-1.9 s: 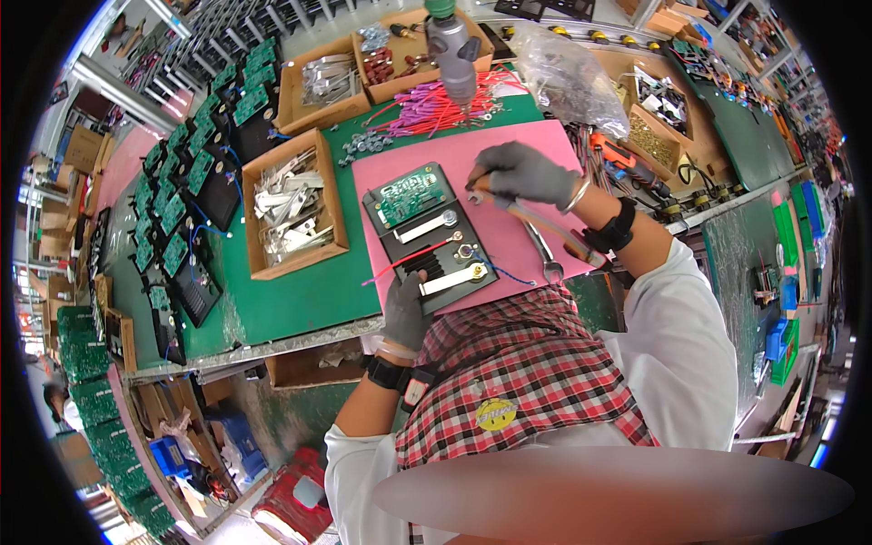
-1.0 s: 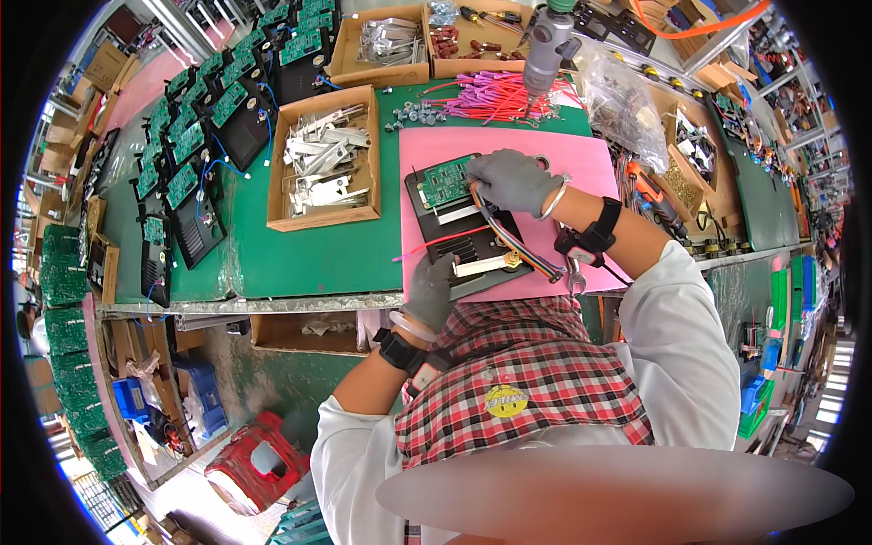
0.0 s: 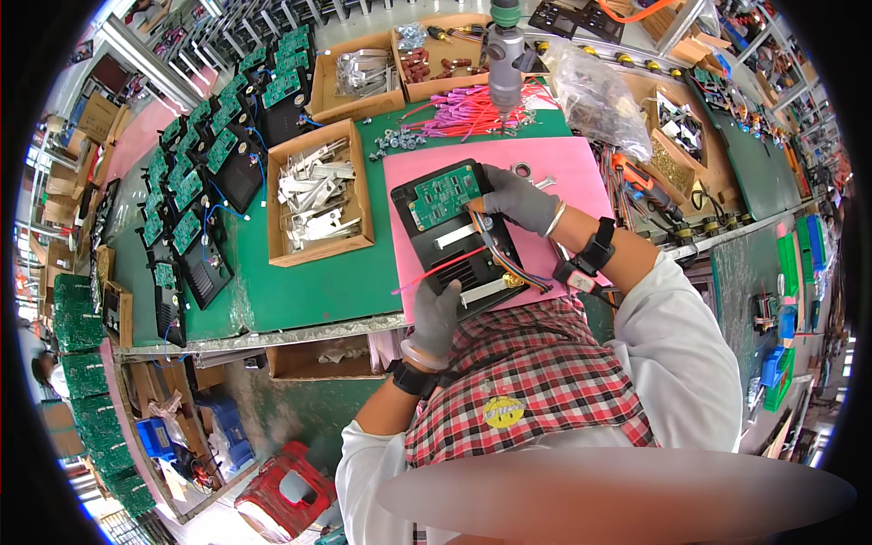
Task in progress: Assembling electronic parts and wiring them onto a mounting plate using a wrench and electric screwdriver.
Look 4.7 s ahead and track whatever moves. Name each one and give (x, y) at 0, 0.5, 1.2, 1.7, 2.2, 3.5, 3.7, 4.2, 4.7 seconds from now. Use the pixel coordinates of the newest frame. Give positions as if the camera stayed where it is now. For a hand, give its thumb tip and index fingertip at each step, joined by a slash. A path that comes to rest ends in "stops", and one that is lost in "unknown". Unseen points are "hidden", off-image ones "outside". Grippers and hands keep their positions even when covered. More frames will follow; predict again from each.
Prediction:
black panel with circuit board, metal strips and wires: (459, 243) (429, 216) (731, 238) (744, 297) (748, 287) stops
multicolored wire harness: (505, 258) (477, 250) (729, 276) (751, 324) (765, 305) stops
left hand: (457, 279)/(457, 272) (451, 283)/(442, 258) (484, 228)/(488, 209) (456, 249)/(453, 229) (465, 253)/(460, 233) (503, 244)/(497, 223) (508, 241)/(501, 223) (502, 242)/(499, 224) (477, 246)/(471, 232)
right hand: (471, 204)/(461, 188) (500, 194)/(488, 160) (721, 265)/(725, 260) (759, 313)/(760, 319) (718, 201)/(719, 197) (631, 134)/(627, 120) (622, 128)/(617, 113) (657, 198)/(652, 182) (669, 198)/(673, 193)

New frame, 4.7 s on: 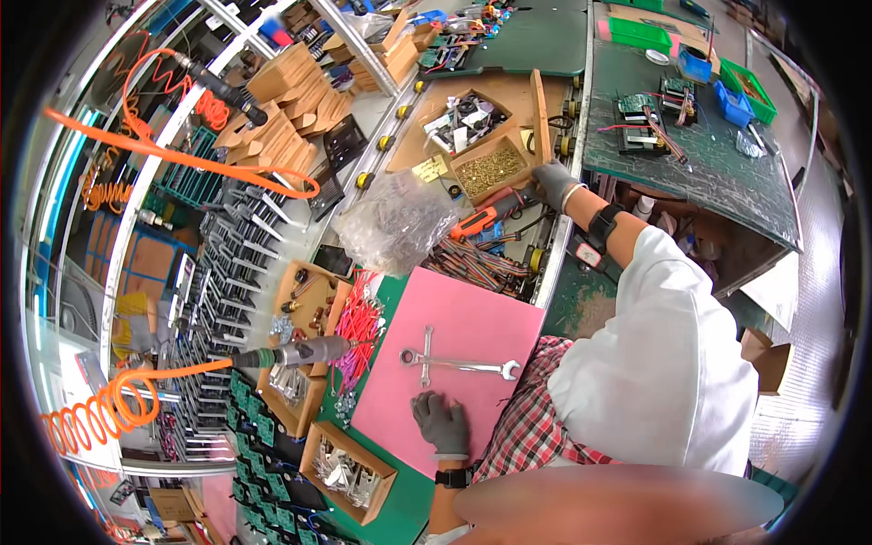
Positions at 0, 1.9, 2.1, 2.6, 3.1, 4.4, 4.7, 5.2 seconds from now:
black panel with circuit board and blue wire: (325, 541) (325, 541) (325, 541) (337, 531) (321, 543) (428, 418) stops
large ratchet wrench: (461, 364) (461, 364) (461, 364) (452, 363) (444, 360) (435, 350) stops
small silver bolt: hidden hidden hidden hidden hidden hidden (354, 384) (412, 352)
flat cardboard piece: (541, 120) (541, 98) stops
left hand: (451, 405)/(439, 402) (430, 410)/(409, 401) (347, 467)/(329, 470) outside outside (341, 461)/(338, 464) (313, 438)/(311, 438) (309, 388)/(308, 388)
right hand: (526, 177)/(525, 167) (504, 147)/(493, 141) (490, 228)/(476, 226) (486, 348)/(474, 336) (470, 348)/(465, 338) (362, 385)/(362, 386) (361, 378)/(362, 379) (425, 359)/(414, 359)

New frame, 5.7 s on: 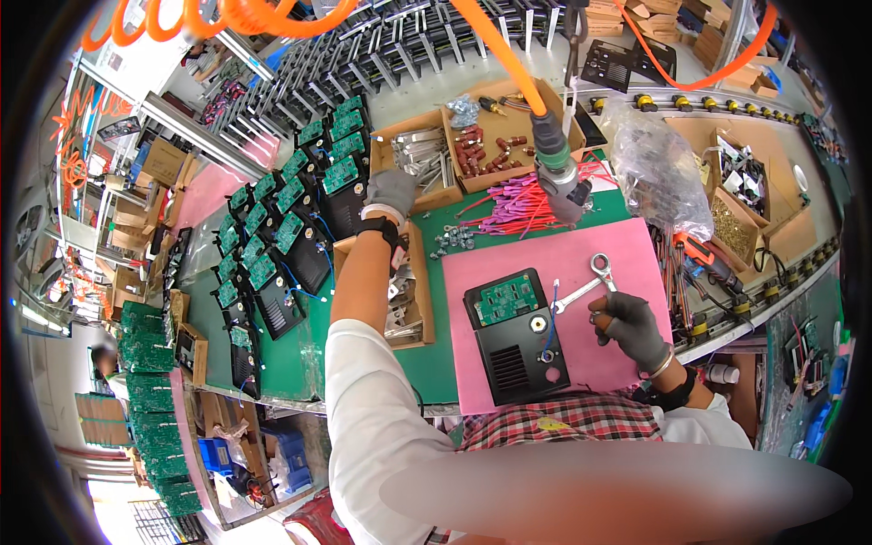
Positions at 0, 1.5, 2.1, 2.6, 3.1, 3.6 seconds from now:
flat metal strip: (399, 184) (525, 328) stops
small silver bolt: (594, 313) (533, 324) stops
left hand: (401, 192)/(400, 190) (514, 333)/(521, 324) (515, 331)/(521, 321) (522, 331)/(523, 321) (514, 331)/(519, 322) (514, 333)/(522, 322)
right hand: (597, 320)/(592, 311) (545, 325)/(544, 319) (545, 324)/(545, 310) (547, 329)/(535, 320) (544, 325)/(545, 318) (552, 332)/(547, 316)

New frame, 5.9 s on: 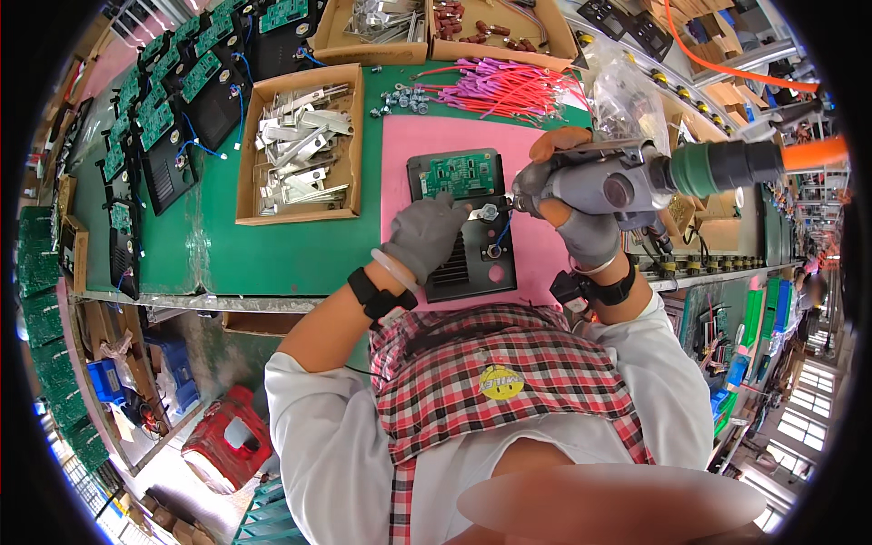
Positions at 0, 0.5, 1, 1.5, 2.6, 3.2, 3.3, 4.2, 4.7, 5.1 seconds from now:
gray pneumatic screwdriver with orange hose: (613, 184) (602, 183) (588, 196) (575, 180) (553, 78) (553, 78) (553, 78) (553, 78) (553, 78) (542, 66)
left hand: (456, 220)/(463, 210) (456, 218)/(462, 209) (460, 221)/(467, 210) (449, 217)/(457, 204) (417, 239)/(426, 222) (420, 240)/(430, 220) (420, 239)/(430, 219) (435, 228)/(438, 207) (425, 233)/(417, 212) (429, 231)/(420, 222)
right hand: (539, 214)/(547, 140) (530, 225)/(545, 142) (518, 220)/(523, 180) (502, 220)/(501, 156) (524, 36)/(526, 35) (576, 25)/(580, 35) (586, 31)/(591, 40) (592, 83)/(575, 62) (531, 191)/(534, 165) (497, 137)/(516, 78)

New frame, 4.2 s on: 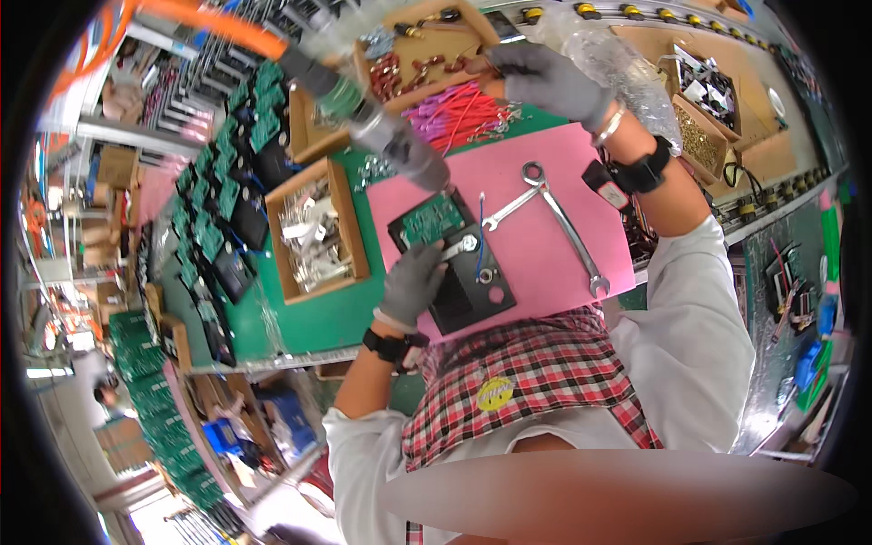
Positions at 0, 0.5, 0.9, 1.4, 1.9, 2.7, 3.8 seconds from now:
gray pneumatic screwdriver with orange hose: (388, 136) (388, 136) (398, 129) (371, 26) (406, 44) (415, 36) (415, 36)
left hand: (443, 267)/(441, 247) (436, 273)/(426, 257) (440, 269)/(431, 264) (438, 269)/(432, 259) (437, 270)/(432, 255) (434, 276)/(429, 263) (481, 247)/(475, 234)
right hand: (500, 84)/(480, 72) (499, 213)/(494, 186) (434, 184)/(432, 122) (397, 60)/(396, 16) (422, 74)/(426, 45) (453, 59)/(456, 56) (489, 234)/(493, 236)

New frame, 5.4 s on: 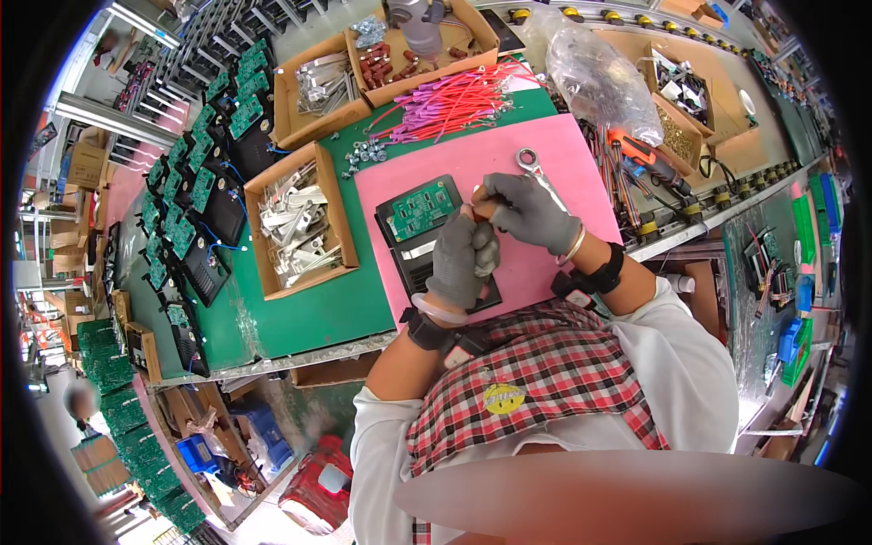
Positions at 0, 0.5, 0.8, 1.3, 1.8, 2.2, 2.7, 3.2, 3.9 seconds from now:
dark red terminal connector: (478, 217) (485, 214) (488, 215) (485, 222) (481, 225) (476, 226) (473, 226) (460, 235) (430, 261)
small metal terminal nut: hidden (488, 203) (488, 207) (486, 211) (483, 216) (481, 220) (476, 221) (486, 192) (517, 229)
left hand: (467, 207)/(475, 226) (472, 207)/(479, 228) (477, 210)/(483, 232) (472, 211)/(482, 233) (467, 219)/(472, 238) (462, 219)/(474, 239) (456, 220)/(471, 238) (443, 227)/(469, 241) (415, 254)/(435, 264)
right hand: (486, 217)/(475, 196) (492, 213)/(480, 192) (498, 220)/(485, 200) (499, 220)/(483, 207) (489, 226)/(485, 211) (489, 229)/(483, 211) (492, 223)/(487, 211) (496, 194)/(483, 176) (521, 229)/(519, 218)

